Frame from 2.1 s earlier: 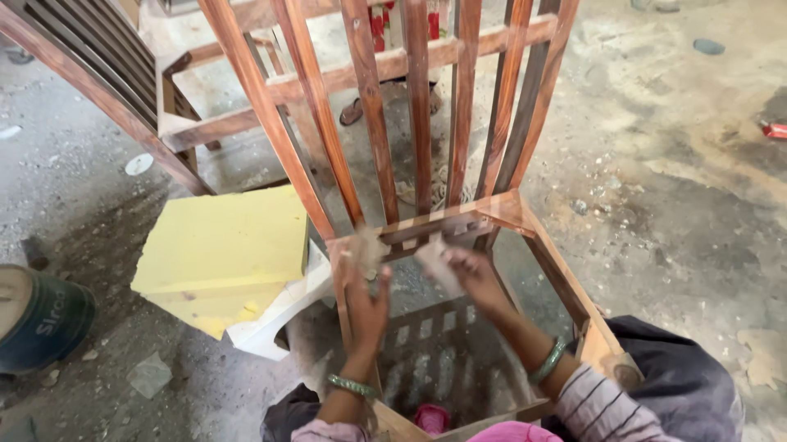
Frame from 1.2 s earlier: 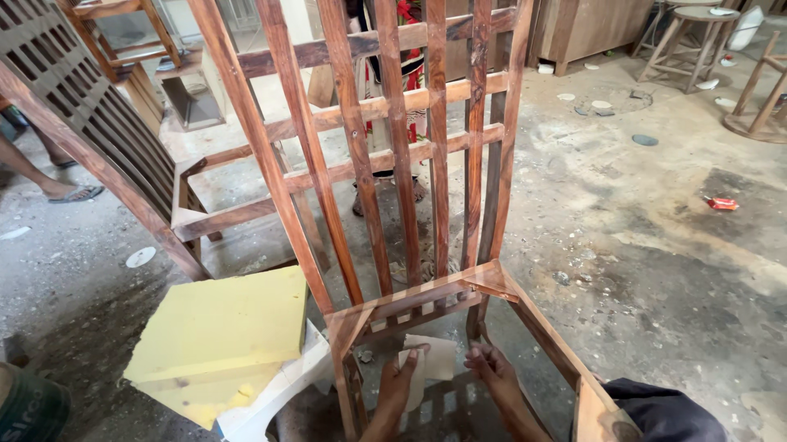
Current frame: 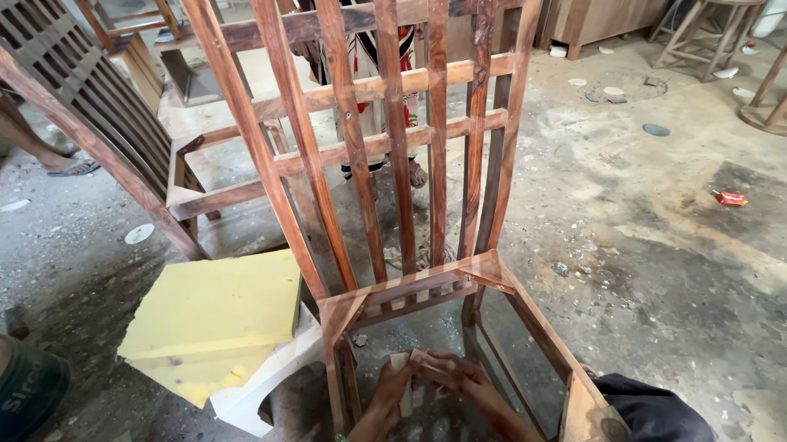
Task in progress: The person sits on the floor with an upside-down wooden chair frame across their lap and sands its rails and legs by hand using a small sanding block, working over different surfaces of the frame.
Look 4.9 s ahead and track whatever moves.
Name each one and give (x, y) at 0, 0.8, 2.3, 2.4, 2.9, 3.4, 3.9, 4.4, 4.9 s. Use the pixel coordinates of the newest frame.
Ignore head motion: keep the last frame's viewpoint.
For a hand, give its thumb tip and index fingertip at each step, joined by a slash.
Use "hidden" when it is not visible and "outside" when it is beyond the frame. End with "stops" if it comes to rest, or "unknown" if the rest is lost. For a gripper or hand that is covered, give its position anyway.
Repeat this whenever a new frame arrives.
folded tan sandpaper piece: (424, 361) (445, 362) (446, 360) (445, 360) (480, 309) (463, 160) stops
left hand: (419, 353)/(424, 357) (437, 354)/(433, 349) (434, 343)/(431, 343) (432, 346)/(432, 343) (347, 341)/(330, 326) (347, 352)/(322, 346) (346, 357)/(324, 348) stops
right hand: (448, 366)/(432, 356) (452, 364)/(441, 353) (445, 361)/(435, 346) (445, 362)/(433, 347) (482, 318)/(474, 314) (456, 160)/(465, 148) (454, 153)/(458, 151) (461, 161)/(461, 149) (458, 162)/(458, 155)

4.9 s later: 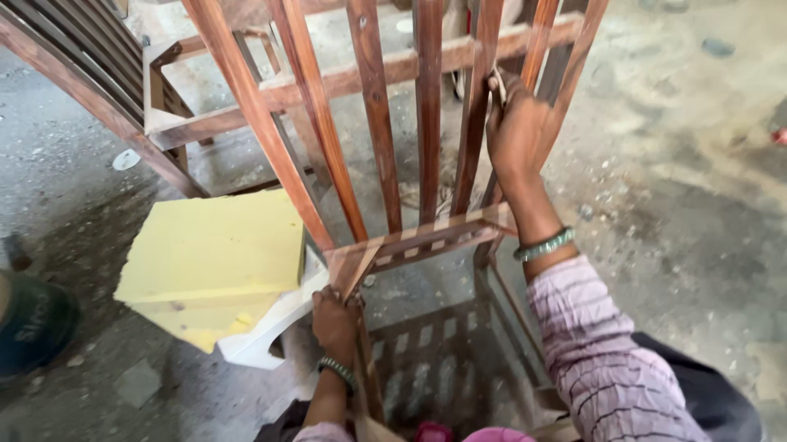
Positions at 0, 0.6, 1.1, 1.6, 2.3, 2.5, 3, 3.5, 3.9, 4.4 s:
folded tan sandpaper piece: (498, 86) (499, 79) (503, 70) (501, 76) (496, 116) (500, 81) (531, 135) (567, 268) (544, 282) (546, 287)
left hand: (356, 299)/(336, 293) (358, 294)/(332, 287) (358, 295)/(335, 289) (357, 294)/(335, 287) (357, 294)/(336, 288) (356, 295)/(335, 288) (357, 293)/(334, 287) (354, 277)/(352, 271) outside outside
right hand: (499, 88)/(499, 78) (511, 86)/(506, 68) (503, 66)/(508, 73) (504, 82)/(507, 76) (506, 110)/(496, 86) (508, 98)/(504, 84) (535, 136)/(523, 124) (568, 268)/(560, 262) (545, 283)/(536, 272) (546, 288)/(538, 276)

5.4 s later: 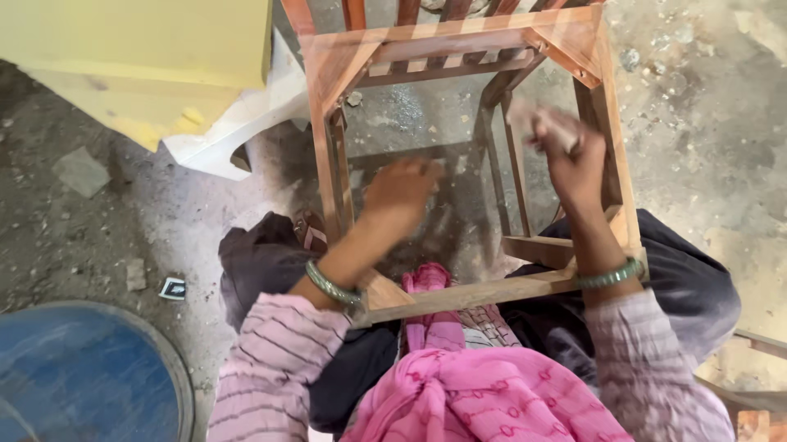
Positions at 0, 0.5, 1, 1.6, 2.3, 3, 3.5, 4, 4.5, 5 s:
folded tan sandpaper piece: (544, 124) hidden hidden (483, 53) (355, 74) (321, 54) (431, 34) (453, 62) (473, 87) (491, 110)
pale cream sandpaper piece: hidden hidden (420, 236) (431, 235) (433, 235) (438, 233) (434, 246) (428, 253) (421, 232) (444, 232)
left hand: (428, 188)/(450, 172) (461, 215)/(474, 201) (475, 242)/(478, 236) (484, 247)/(484, 242) (491, 247)/(484, 249) (481, 254)/(484, 252) (477, 266)/(476, 265) (472, 277)/(469, 277) (471, 250)/(470, 250) (526, 344)/(546, 351)
right hand: (541, 124)/(542, 107) outside (515, 5)/(527, 10) (481, 53)/(487, 22) (359, 81)/(343, 54) (353, 66)/(335, 61) (440, 58)/(421, 40) (538, 61)/(526, 28) (545, 53)/(539, 39) (501, 117)/(497, 105)

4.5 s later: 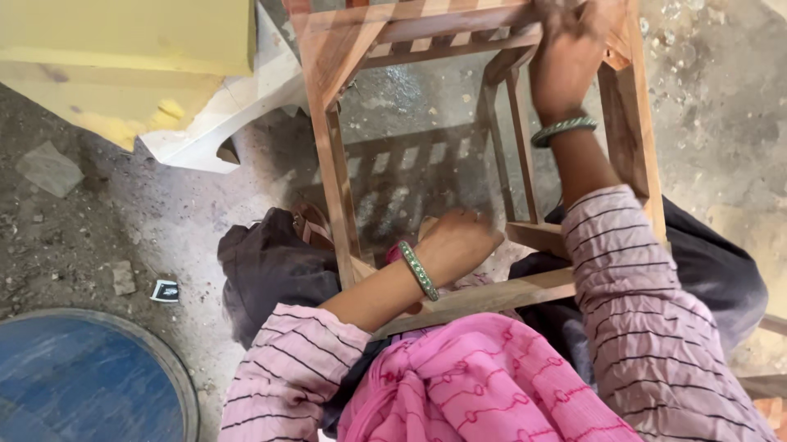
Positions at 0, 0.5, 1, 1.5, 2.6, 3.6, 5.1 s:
folded tan sandpaper piece: (482, 68) (501, 93) (503, 132) (563, 172) (383, 150) (345, 85) (352, 94)
pale cream sandpaper piece: (428, 227) (454, 228) (486, 229) (525, 231) (557, 183) (540, 172) (520, 43)
left hand: (482, 246)/(481, 245) (569, 375)/(591, 382) outside (516, 187)/(537, 163) (382, 124)/(385, 106) (366, 106)/(387, 92) (355, 130)/(377, 115)
right hand: (562, 28)/(555, 12) (512, 101)/(508, 87) (516, 135)/(510, 114) (576, 174)/(579, 151) (580, 171)/(566, 157) (548, 156)/(545, 130) (518, 42)/(515, 40)

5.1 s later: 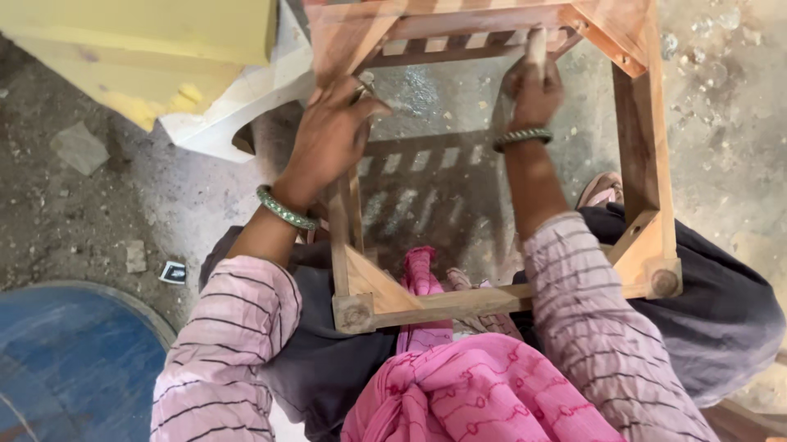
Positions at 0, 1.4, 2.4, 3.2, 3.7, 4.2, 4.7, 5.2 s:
folded tan sandpaper piece: (362, 90) (336, 92) (336, 90) stops
pale cream sandpaper piece: (536, 52) (546, 43) (534, 44) (475, 44) (492, 45) (500, 54) (529, 44) (488, 39)
left hand: (362, 125)/(384, 112) (348, 121)/(364, 109) (348, 118)/(363, 107) stops
right hand: (534, 50)/(531, 48) (558, 27)/(583, 21) (510, 35)/(529, 21) (452, 44)/(482, 25) (477, 45)/(487, 38) (490, 49)/(504, 39) (503, 47)/(520, 38) (471, 48)/(503, 28)

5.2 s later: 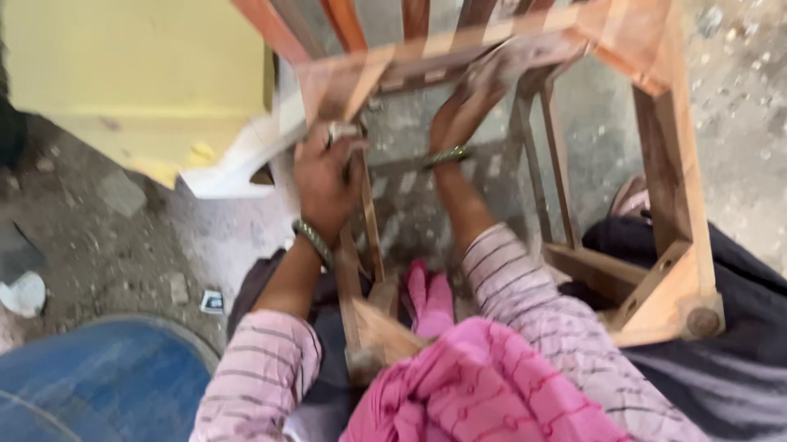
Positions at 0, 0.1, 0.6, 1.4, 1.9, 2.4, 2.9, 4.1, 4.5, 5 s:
folded tan sandpaper piece: (342, 131) (339, 132) (343, 133) (343, 130) (341, 129) (341, 131) (341, 130) (338, 127) (332, 115) (329, 105)
pale cream sandpaper piece: (494, 54) (454, 62) (478, 62) (417, 75) (426, 76) (481, 70) (449, 74) (389, 80) (386, 68) (439, 88)
left hand: (357, 153)/(367, 143) (356, 153)/(366, 143) (355, 157)/(368, 145) (356, 154)/(367, 141) (357, 154)/(368, 141) (355, 154)/(366, 141) (355, 154)/(368, 141) (354, 148)/(359, 135) (347, 134)/(331, 109) (350, 126)/(335, 101)
right hand: (476, 66)/(510, 41) (446, 80)/(469, 54) (471, 77)/(489, 58) (410, 93)/(426, 59) (420, 98)/(437, 60) (448, 83)/(473, 53) (428, 96)/(448, 59) (379, 121)/(383, 82) (401, 114)/(375, 85) (438, 106)/(435, 87)

